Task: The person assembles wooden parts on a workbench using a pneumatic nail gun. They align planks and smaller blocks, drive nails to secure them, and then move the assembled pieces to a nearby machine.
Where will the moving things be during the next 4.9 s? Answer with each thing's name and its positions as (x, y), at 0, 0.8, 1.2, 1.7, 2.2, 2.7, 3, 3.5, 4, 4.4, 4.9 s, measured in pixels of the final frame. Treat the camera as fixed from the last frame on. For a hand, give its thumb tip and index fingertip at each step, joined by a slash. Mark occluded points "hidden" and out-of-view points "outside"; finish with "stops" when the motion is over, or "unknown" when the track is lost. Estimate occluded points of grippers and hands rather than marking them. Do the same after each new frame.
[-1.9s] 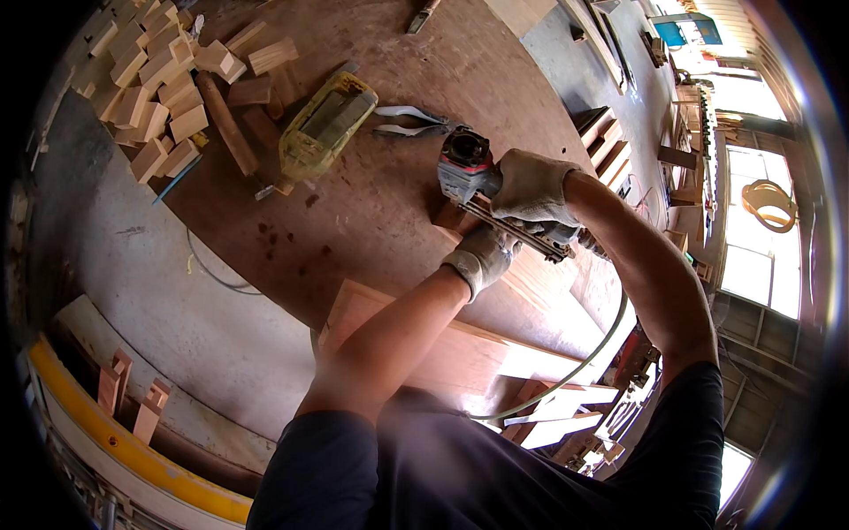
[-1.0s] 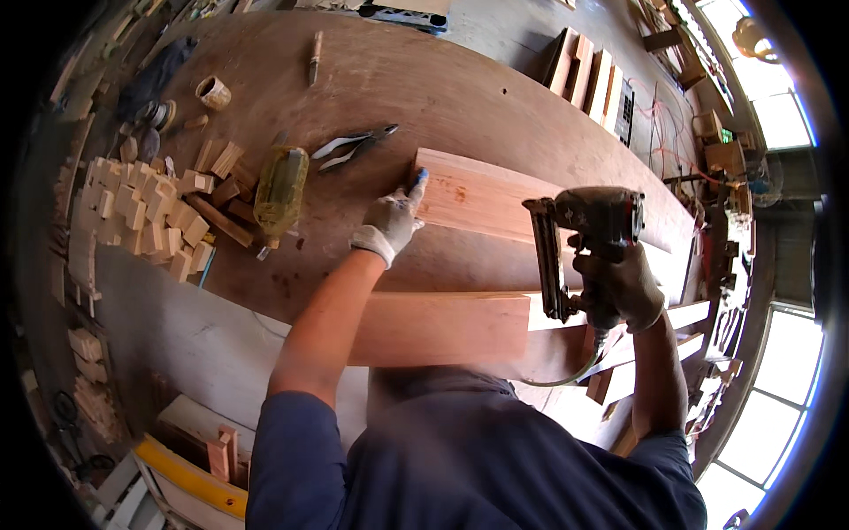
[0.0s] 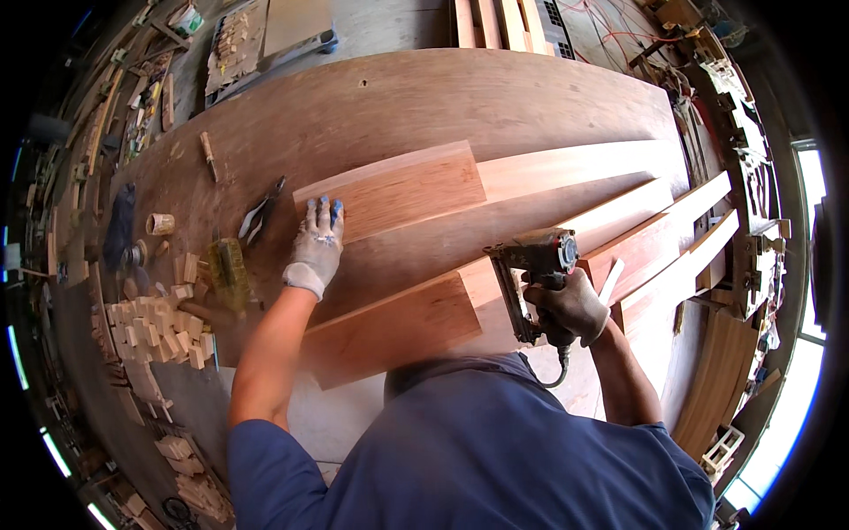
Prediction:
pneumatic nail gun: (535, 272) (511, 258) (520, 264) (448, 205) (272, 253) (282, 287) (275, 284) stops
pliers: (263, 209) (263, 209) (263, 209) (263, 209) (263, 209) (263, 209) (263, 209) (263, 209) (271, 205) (265, 204) (335, 204)
left hand: (337, 244)/(337, 203) (333, 182)/(314, 173) (352, 173)/(334, 182) (329, 300)/(301, 289) (269, 338)/(252, 318) (283, 348)/(275, 326) (283, 349)/(276, 326) (277, 256)/(261, 242) (274, 235)/(263, 220) (261, 221)/(260, 221) (330, 252)/(335, 242)
right hand: (531, 295)/(532, 290) (508, 285)/(513, 281) (515, 286)/(522, 279) (443, 228)/(441, 221) (251, 246)/(252, 257) (283, 306)/(294, 309) (349, 271)/(359, 243) (393, 231)/(378, 171) (398, 185)/(391, 133) (394, 185)/(392, 144) (338, 221)/(341, 242)

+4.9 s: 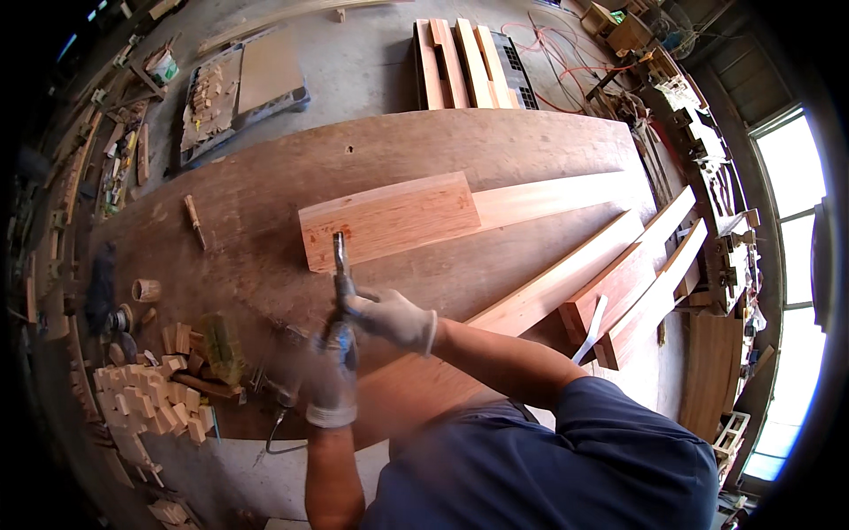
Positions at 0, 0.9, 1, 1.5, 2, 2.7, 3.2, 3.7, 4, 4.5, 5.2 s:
pliers: (342, 281) (388, 299) (372, 293) (350, 274) (367, 322) (381, 329) (395, 311) (404, 313) stops
left hand: (339, 326)/(341, 316) (329, 245)/(308, 244) (325, 250)/(305, 246) (327, 246)/(307, 246) (326, 243)/(310, 247) (324, 244)/(302, 242) (335, 265)/(326, 225) (324, 264)/(320, 230) (324, 259)/(316, 227) (336, 317)/(311, 301) (347, 433)/(326, 434)
right hand: (344, 296)/(346, 315) (419, 320)/(415, 312) (405, 307)/(401, 301) (372, 285)/(388, 272) (393, 317)/(400, 301) (403, 330)/(419, 315) (417, 321)/(408, 296) (415, 315)/(404, 296) (413, 313)/(403, 298) (412, 321)/(408, 295) (426, 429)/(407, 420)

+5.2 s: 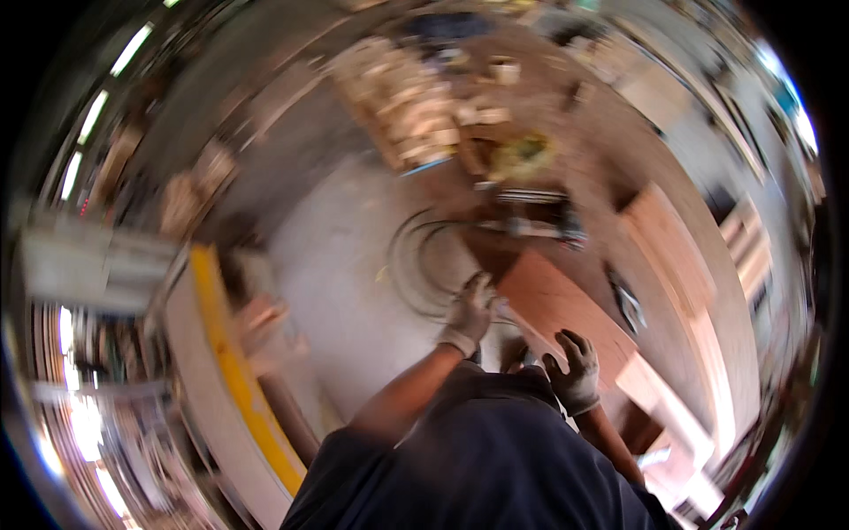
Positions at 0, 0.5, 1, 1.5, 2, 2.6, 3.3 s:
left hand: (500, 296)/(487, 276) (413, 452)/(407, 461) (405, 427)/(408, 426) (312, 366)/(316, 370) (336, 338)/(346, 339) (293, 294)/(294, 297) (242, 247)/(249, 248)
right hand: (552, 361)/(562, 339) (465, 348)/(463, 336) (377, 344)/(383, 337) (310, 288)/(319, 286) (224, 206)/(229, 203) (156, 212)/(154, 210) (130, 223)/(117, 219)

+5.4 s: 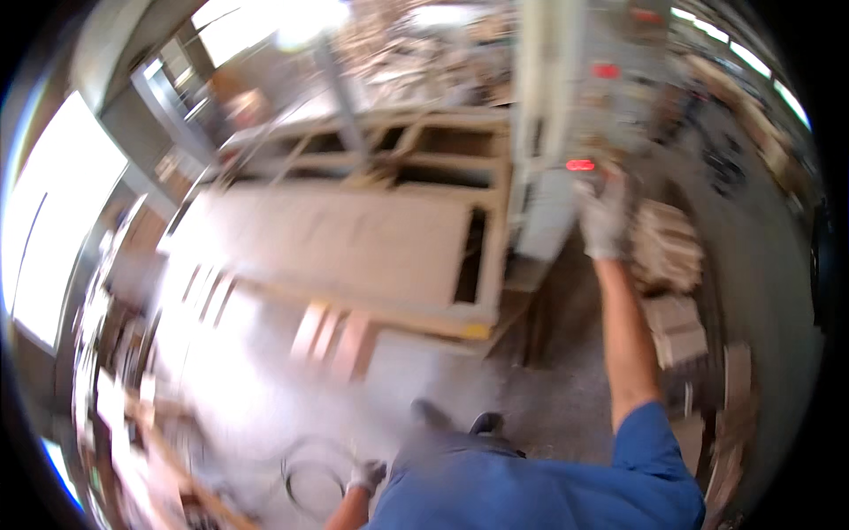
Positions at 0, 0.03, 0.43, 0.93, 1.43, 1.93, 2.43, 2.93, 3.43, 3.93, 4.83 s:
left hand: (386, 467)/(387, 470) (384, 475)/(385, 478) (399, 503)/(400, 505) (376, 503)/(375, 501) (421, 529)/outside (394, 517)/(393, 517) (397, 519)/(393, 520) (395, 520)/(393, 519) (401, 518)/(403, 517) (396, 520)/(394, 517) (407, 515)/(402, 513)
right hand: (585, 185)/(604, 172) (586, 197)/(602, 181) (537, 452)/(544, 453) (472, 421)/(477, 424) (454, 424)/(461, 425) (462, 409)/(470, 411) (469, 418)/(476, 422) (462, 419)/(468, 423) (462, 419)/(469, 423) (464, 418)/(471, 423) (463, 390)/(473, 387)

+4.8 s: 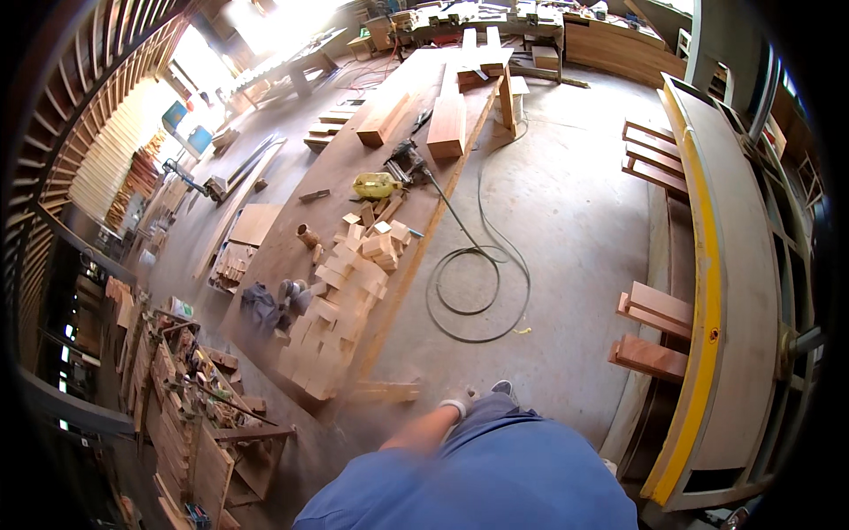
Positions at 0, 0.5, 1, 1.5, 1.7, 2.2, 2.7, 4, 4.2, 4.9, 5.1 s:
left hand: (470, 399)/(470, 390) (473, 396)/(474, 394) (498, 373)/(489, 374) (581, 386)/(582, 387) (582, 398)/(580, 398) (598, 396)/(602, 393) (592, 397)/(593, 394) (467, 378)/(471, 369) (484, 368)/(486, 365) (467, 391)/(466, 391) (476, 383)/(476, 381)
right hand: (590, 456)/(589, 464) (588, 459)/(591, 463) (582, 458)/(577, 463) (585, 389)/(597, 387) (573, 390)/(585, 384) (605, 385)/(611, 388) (602, 382)/(608, 382) (580, 458)/(577, 461) (590, 447)/(585, 451) (566, 468)/(562, 472) (579, 458)/(574, 463)

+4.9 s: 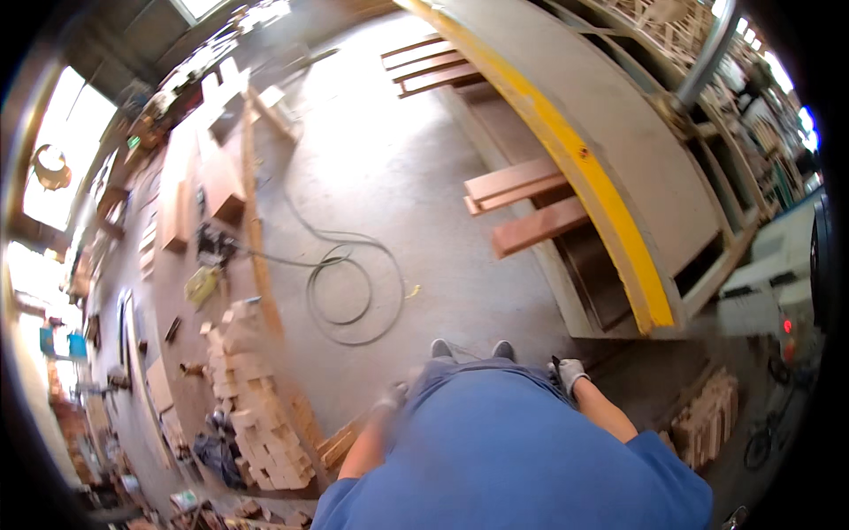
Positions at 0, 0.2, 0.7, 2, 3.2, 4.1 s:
left hand: (406, 384)/(407, 383) (406, 372)/(406, 369) (417, 396)/(413, 394) (381, 335)/(383, 340) (305, 173)/(308, 175) (256, 100)/(238, 103)
right hand: (549, 367)/(549, 372) (550, 353)/(550, 360) (559, 363)/(560, 370) (478, 220)/(480, 219) (395, 107)/(395, 105) (279, 66)/(283, 67)

